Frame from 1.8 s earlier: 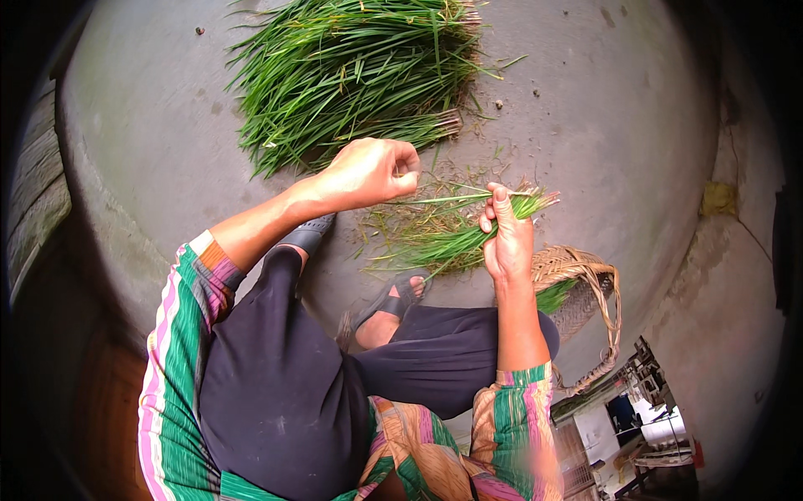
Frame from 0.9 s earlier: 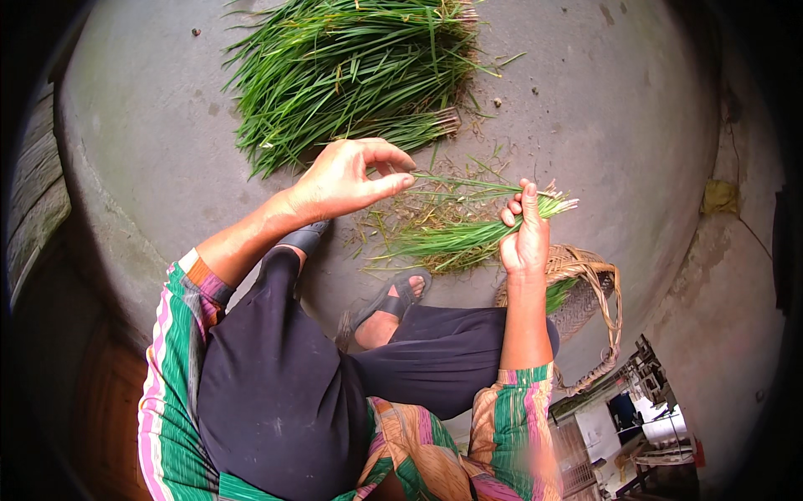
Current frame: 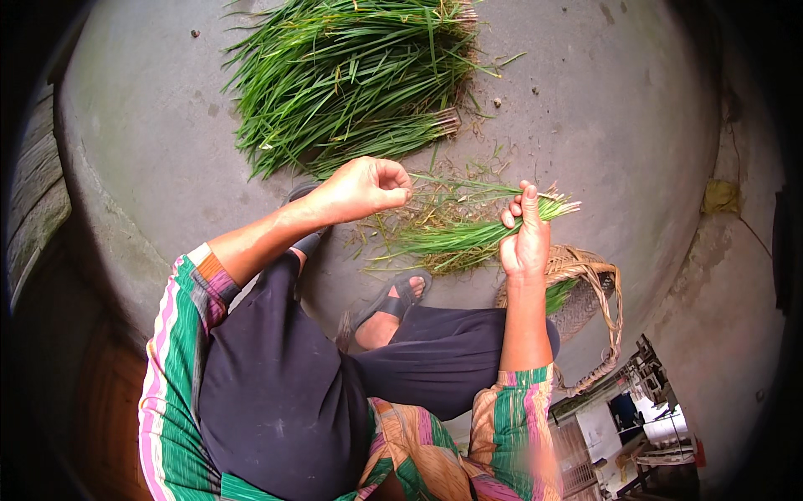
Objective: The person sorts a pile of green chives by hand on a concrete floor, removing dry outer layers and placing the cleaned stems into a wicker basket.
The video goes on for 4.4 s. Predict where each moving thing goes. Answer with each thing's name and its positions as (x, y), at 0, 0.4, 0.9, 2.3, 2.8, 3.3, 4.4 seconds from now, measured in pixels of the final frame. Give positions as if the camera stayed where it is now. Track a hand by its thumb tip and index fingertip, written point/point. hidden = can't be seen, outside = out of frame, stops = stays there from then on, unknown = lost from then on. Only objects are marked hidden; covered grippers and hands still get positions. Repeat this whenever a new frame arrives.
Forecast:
small bunch of green chives: (489, 230) (499, 233) (470, 345) (464, 308) (477, 305) (473, 300) (479, 304)
left hand: (405, 196)/(405, 196) (396, 175)/(391, 171) (449, 133)/(441, 131) (400, 229)/(387, 224) (420, 210)/(423, 209) (439, 240)/(455, 229) (431, 252)/(438, 241)
right hand: (534, 189)/(519, 184) (538, 196)/(520, 193) (491, 308)/(473, 309) (510, 294)/(504, 287) (518, 296)/(512, 289) (525, 297)/(520, 290) (526, 300)/(521, 292)

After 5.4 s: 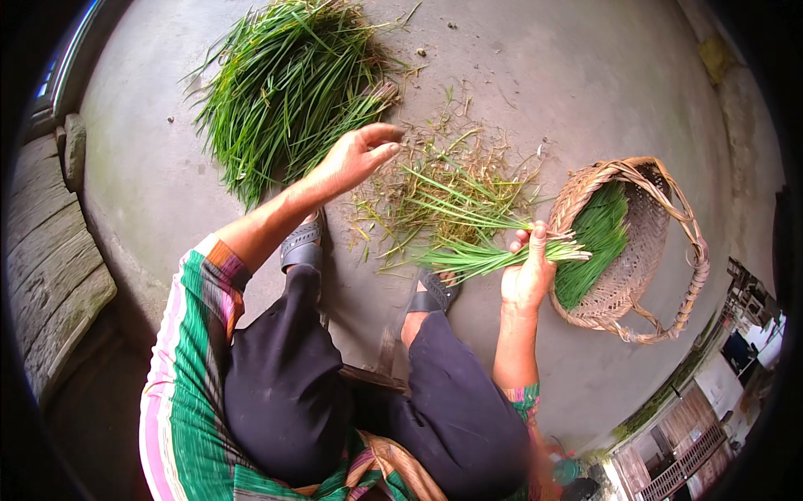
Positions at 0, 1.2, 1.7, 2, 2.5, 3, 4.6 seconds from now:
small bunch of green chives: (504, 257) (500, 262) (437, 296) (428, 297) (456, 258) (436, 260) (445, 302)
left hand: (401, 151)/(402, 137) (400, 175)/(393, 176) (376, 121)/(372, 111) (381, 117)/(378, 108) (415, 166)/(412, 172) (399, 140)/(402, 130) (416, 215)/(440, 182)
right hand: (541, 228)/(538, 224) (519, 239)/(519, 234) (453, 246)/(437, 255) (418, 264)/(414, 260) (450, 221)/(446, 217) (436, 221)/(434, 216) (453, 246)/(446, 255)

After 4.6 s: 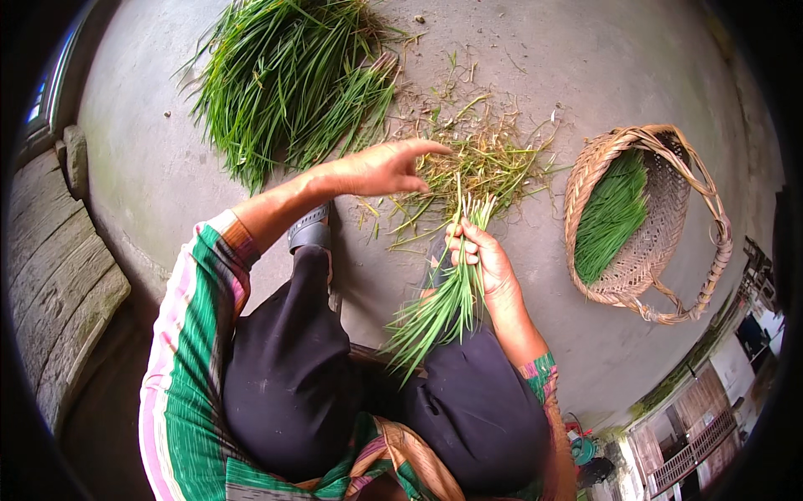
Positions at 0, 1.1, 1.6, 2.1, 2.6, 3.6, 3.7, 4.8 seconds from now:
small bunch of green chives: (458, 278) (485, 259) (457, 243) (478, 229) (493, 224) (442, 280) (440, 279) (437, 253)
left hand: (424, 187)/(447, 151) (445, 160)/(444, 168) (465, 180)/(464, 184) (414, 135)/(409, 145) (437, 226)/(433, 230) (396, 85)/(381, 81) (399, 84)/(382, 80) (416, 140)/(413, 148)
right hand: (465, 219)/(457, 229) (494, 209)/(481, 209) (461, 199)/(443, 193) (504, 185)/(491, 177) (510, 191)/(508, 182) (435, 241)/(424, 241) (429, 241)/(419, 242) (432, 218)/(431, 215)

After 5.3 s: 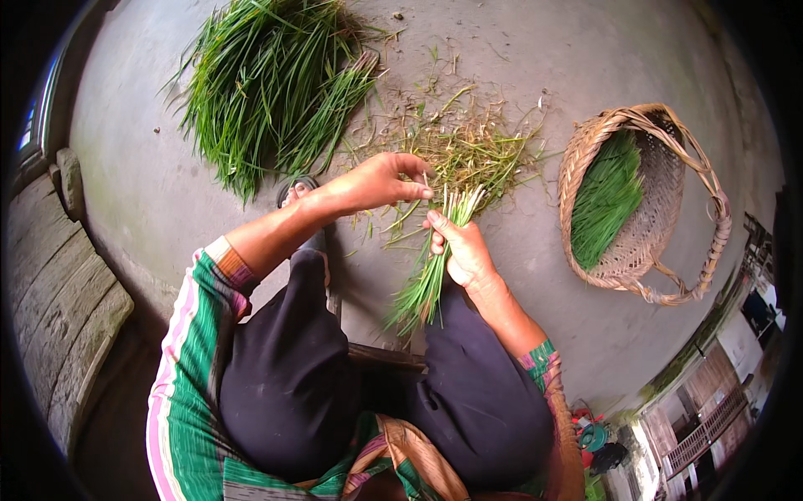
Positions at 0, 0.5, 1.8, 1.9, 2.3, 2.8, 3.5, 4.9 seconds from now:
small bunch of green chives: (437, 253) (466, 242) (488, 247) (488, 247) (485, 242) (485, 232) (465, 249) (486, 250)
left hand: (426, 195)/(426, 190) (399, 125)/(394, 136) (379, 198)/(374, 189) (402, 221)/(404, 214) (454, 251)/(460, 231) (449, 216)/(450, 210) (448, 206)/(445, 209) (383, 143)/(389, 140)
right hand: (435, 214)/(431, 215) (485, 199)/(480, 189) (560, 211)/(556, 202) (563, 212)/(559, 203) (546, 210)/(537, 200) (534, 204)/(517, 194) (513, 197)/(496, 186) (544, 205)/(537, 202)

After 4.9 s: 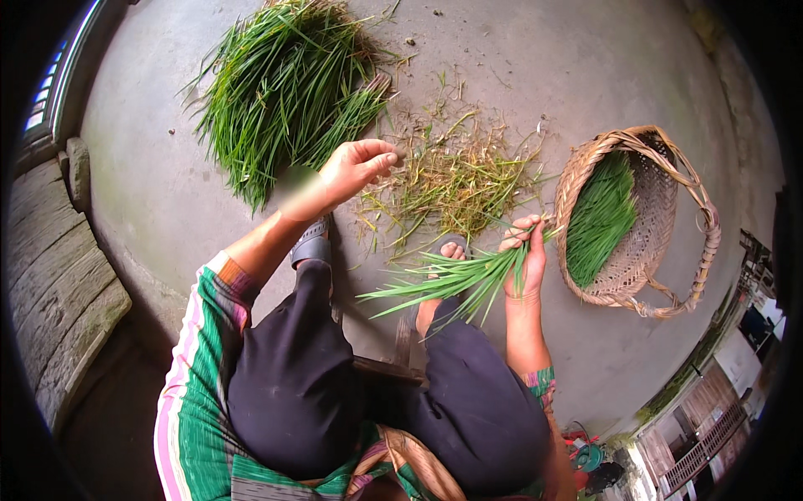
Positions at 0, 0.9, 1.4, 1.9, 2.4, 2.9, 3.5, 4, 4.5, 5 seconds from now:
small bunch of green chives: (487, 266) (470, 254) (490, 254) (504, 260) (490, 291) (449, 290) (436, 283) (459, 258) (450, 267) (451, 269)
left hand: (395, 160)/(401, 158) (384, 199)/(382, 194) (374, 229)/(369, 220) (413, 237)/(409, 234) (376, 128)/(373, 123) (385, 110)/(379, 101) (387, 107)/(381, 100) (417, 179)/(409, 182) (442, 211)/(440, 212) (439, 195)/(437, 206)
right hand: (542, 224)/(536, 220) (516, 220)/(502, 216) (526, 236)/(512, 230) (526, 247)/(515, 242) (508, 277)/(489, 281) (452, 254)/(440, 253) (432, 250)/(421, 251) (457, 227)/(451, 226) (450, 232)/(446, 230) (445, 238)/(442, 235)

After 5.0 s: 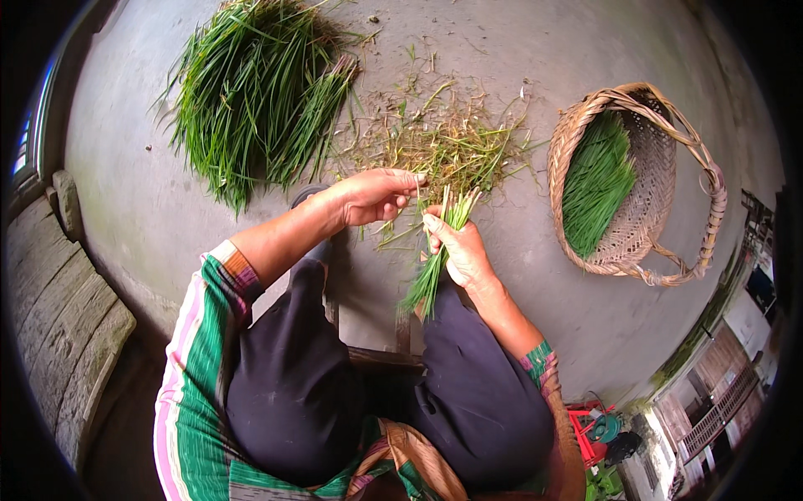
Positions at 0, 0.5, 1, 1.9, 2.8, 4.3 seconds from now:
small bunch of green chives: (439, 250) (441, 261) (439, 263) (444, 261) (486, 266) (496, 278)
left hand: (418, 175)/(418, 186) (386, 170)/(382, 137) (391, 136)/(384, 131) (424, 139)/(421, 154) (389, 179)/(391, 176) (466, 282)/(470, 278)
right hand: (430, 218)/(427, 215) (444, 220)/(438, 217) (437, 224)/(432, 222) (453, 210)/(441, 215) (556, 208)/(552, 223) (562, 290)/(540, 298)

